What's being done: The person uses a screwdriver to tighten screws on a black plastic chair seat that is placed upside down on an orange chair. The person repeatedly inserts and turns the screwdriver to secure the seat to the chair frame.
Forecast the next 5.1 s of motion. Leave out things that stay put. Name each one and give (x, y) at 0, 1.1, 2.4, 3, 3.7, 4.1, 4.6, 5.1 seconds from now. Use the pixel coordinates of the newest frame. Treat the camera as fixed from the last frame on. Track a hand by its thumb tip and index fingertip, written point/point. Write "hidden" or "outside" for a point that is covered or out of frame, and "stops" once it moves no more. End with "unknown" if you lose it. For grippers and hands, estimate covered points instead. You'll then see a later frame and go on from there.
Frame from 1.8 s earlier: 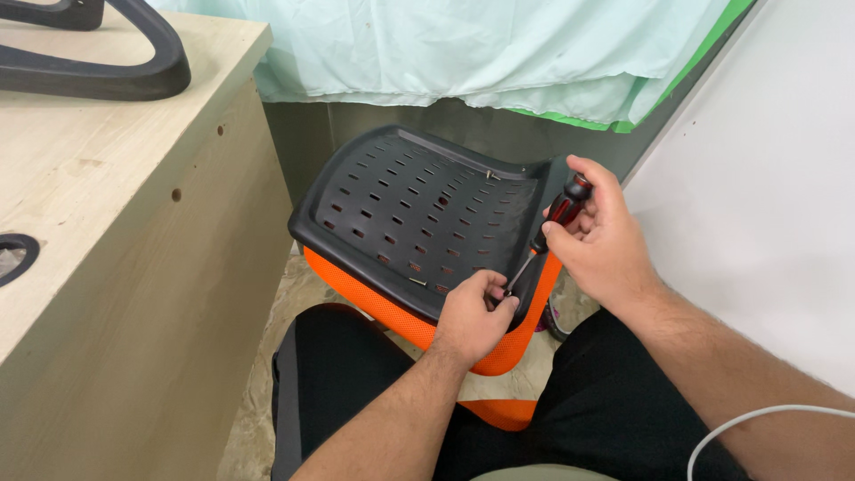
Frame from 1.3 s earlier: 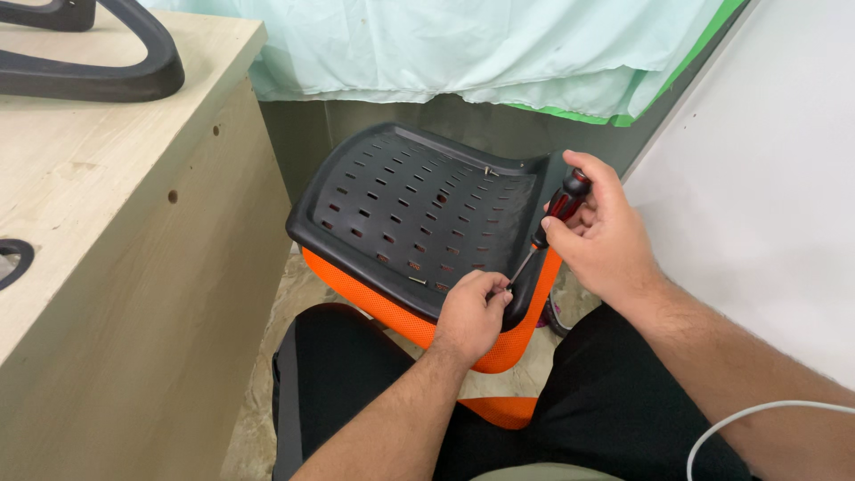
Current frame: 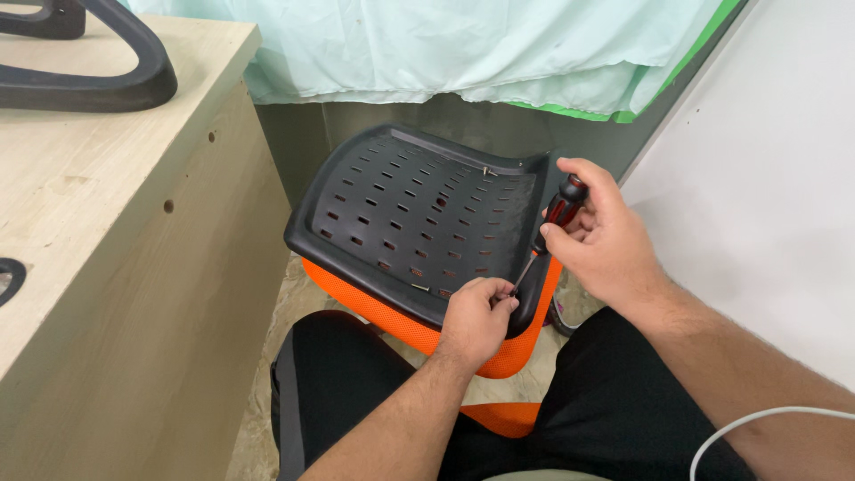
red and black screwdriver: (554, 220) (538, 227) (538, 221) (524, 212) (529, 209) (534, 220) (551, 214) (550, 209)
left hand: (513, 302)/(512, 291) (516, 307)/(514, 300) (543, 240)/(537, 222) (530, 245)/(526, 212) (531, 235)/(538, 203) (552, 243)/(538, 212) (552, 227)/(551, 217) (559, 225)/(543, 206)
right hand: (549, 232)/(562, 169) (556, 204)/(532, 174) (582, 199)/(552, 194) (528, 259)/(534, 246) (563, 221)/(552, 201) (548, 185)/(532, 172) (565, 182)/(542, 168) (570, 172)/(551, 168)

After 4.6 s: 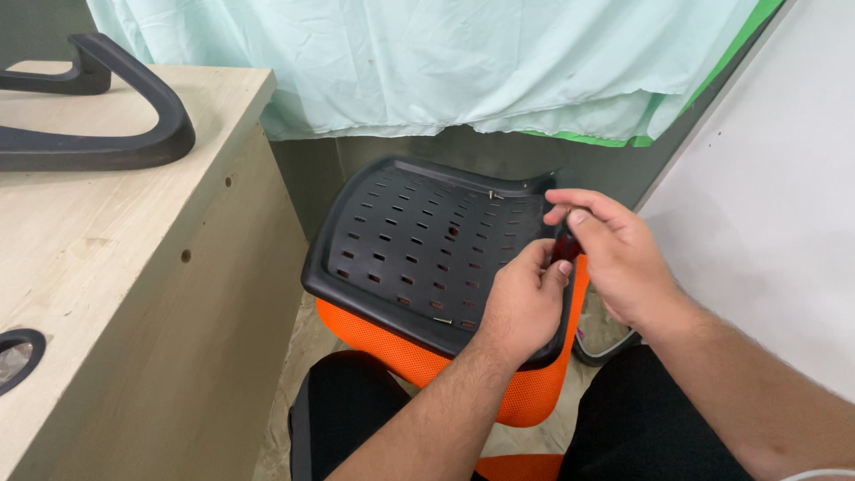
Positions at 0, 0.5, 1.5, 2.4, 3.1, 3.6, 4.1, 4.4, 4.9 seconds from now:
red and black screwdriver: (564, 250) (562, 245) (557, 249) (557, 244) (561, 248) (554, 259) (550, 264) (548, 261) (541, 269)
left hand: (565, 264)/(564, 252) (572, 262)/(555, 241) (566, 262)/(557, 247) (564, 259)/(562, 248) (559, 269)/(560, 258) (539, 330)/(529, 326) (540, 325)/(535, 323) (531, 331)/(537, 330) (538, 330)/(520, 332)
right hand: (576, 218)/(551, 204) (580, 208)/(561, 204) (568, 209)/(562, 197) (575, 214)/(564, 197) (578, 225)/(556, 202) (574, 238)/(549, 205) (558, 249)/(545, 213) (570, 245)/(539, 211) (559, 254)/(533, 218)

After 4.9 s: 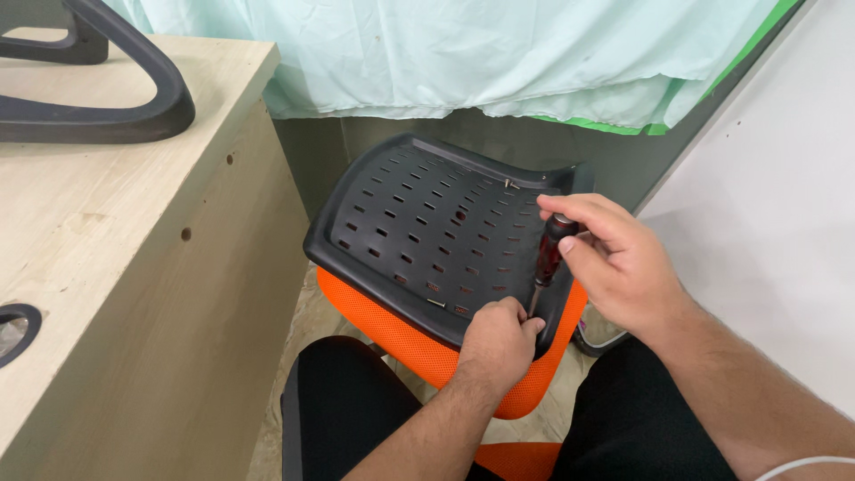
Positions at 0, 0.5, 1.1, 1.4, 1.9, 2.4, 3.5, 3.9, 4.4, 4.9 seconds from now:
right hand: (566, 244)/(541, 206) (569, 231)/(546, 205) (575, 232)/(546, 205) (571, 230)/(543, 210) (564, 228)/(545, 202) (557, 232)/(542, 207) (587, 230)/(556, 202) (586, 230)/(558, 202) (566, 228)/(551, 194) (563, 224)/(536, 202)

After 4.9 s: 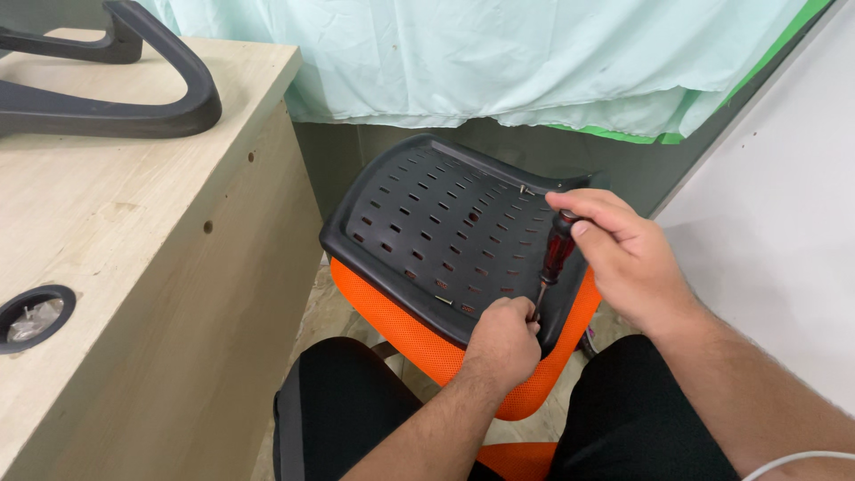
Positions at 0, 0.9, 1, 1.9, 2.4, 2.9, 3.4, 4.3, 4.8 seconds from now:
red and black screwdriver: (556, 253) (558, 250) (555, 247) (564, 243) (570, 249) (560, 253) (562, 252) (562, 249) (568, 269)
left hand: (535, 322)/(532, 321) (574, 276)/(551, 253) (566, 269)/(554, 250) (561, 254)/(563, 244) (560, 259)/(566, 253) (567, 266)/(559, 256) (566, 270)/(549, 251) (571, 263)/(553, 241) (510, 279)/(514, 287)
right hand: (577, 225)/(551, 202) (577, 216)/(561, 193) (595, 208)/(563, 197) (597, 207)/(562, 204) (606, 213)/(570, 201) (576, 222)/(565, 213) (594, 221)/(564, 217) (581, 225)/(572, 206) (580, 245)/(570, 222)

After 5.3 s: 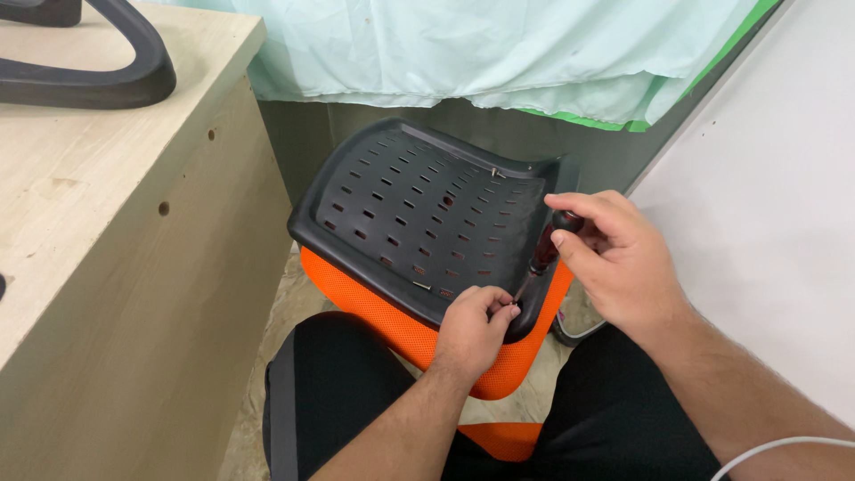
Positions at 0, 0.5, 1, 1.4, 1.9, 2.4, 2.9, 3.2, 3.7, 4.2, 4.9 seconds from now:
red and black screwdriver: (545, 251) (543, 251) (537, 246) (533, 244) (535, 238) (537, 239) (545, 239) (543, 234) stops
left hand: (514, 311)/(508, 304) (513, 305)/(510, 301) (506, 304)/(500, 304) (504, 300)/(503, 293) (503, 302)/(496, 297) (506, 299)/(503, 293) (508, 300)/(505, 291) (509, 299)/(510, 291) (510, 304)/(503, 283) (512, 302)/(512, 282) (546, 255)/(532, 236)
right hand: (558, 235)/(547, 202) (556, 225)/(547, 201) (548, 227)/(541, 196) (548, 213)/(539, 194) (565, 216)/(539, 182) (559, 211)/(542, 179) (559, 207)/(549, 184) (560, 207)/(551, 185) (569, 205)/(542, 178) (547, 211)/(536, 181) (563, 203)/(538, 193)

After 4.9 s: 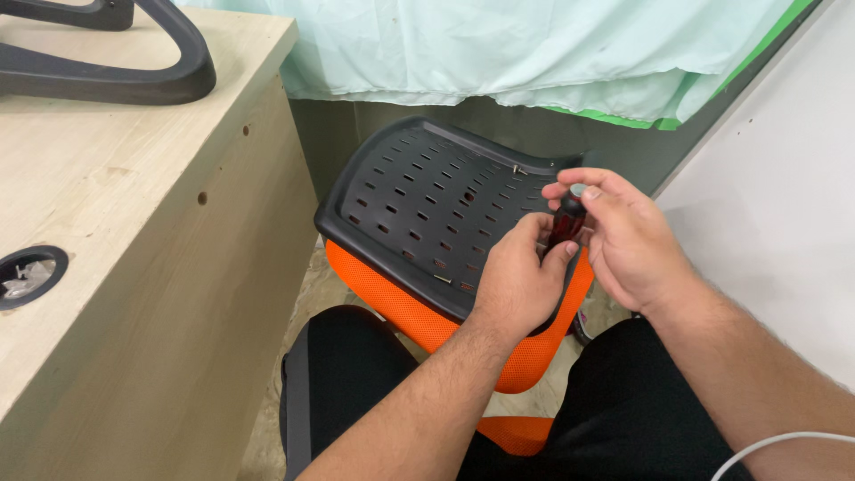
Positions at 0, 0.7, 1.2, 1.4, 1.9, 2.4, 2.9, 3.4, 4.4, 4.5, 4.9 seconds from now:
left hand: (571, 245)/(557, 227) (571, 236)/(564, 215) (573, 230)/(555, 205) (578, 236)/(539, 198) (577, 240)/(540, 200) (577, 246)/(544, 203) (569, 242)/(551, 207) (573, 248)/(546, 207) (580, 252)/(552, 210) stops
right hand: (590, 193)/(564, 183) (598, 191)/(566, 183) (598, 192)/(569, 180) (582, 192)/(573, 181) (580, 192)/(570, 181) (591, 193)/(567, 189) (602, 199)/(572, 191) (581, 202)/(570, 182) (595, 198)/(571, 190) (589, 195)/(583, 184) (604, 205)/(576, 190)

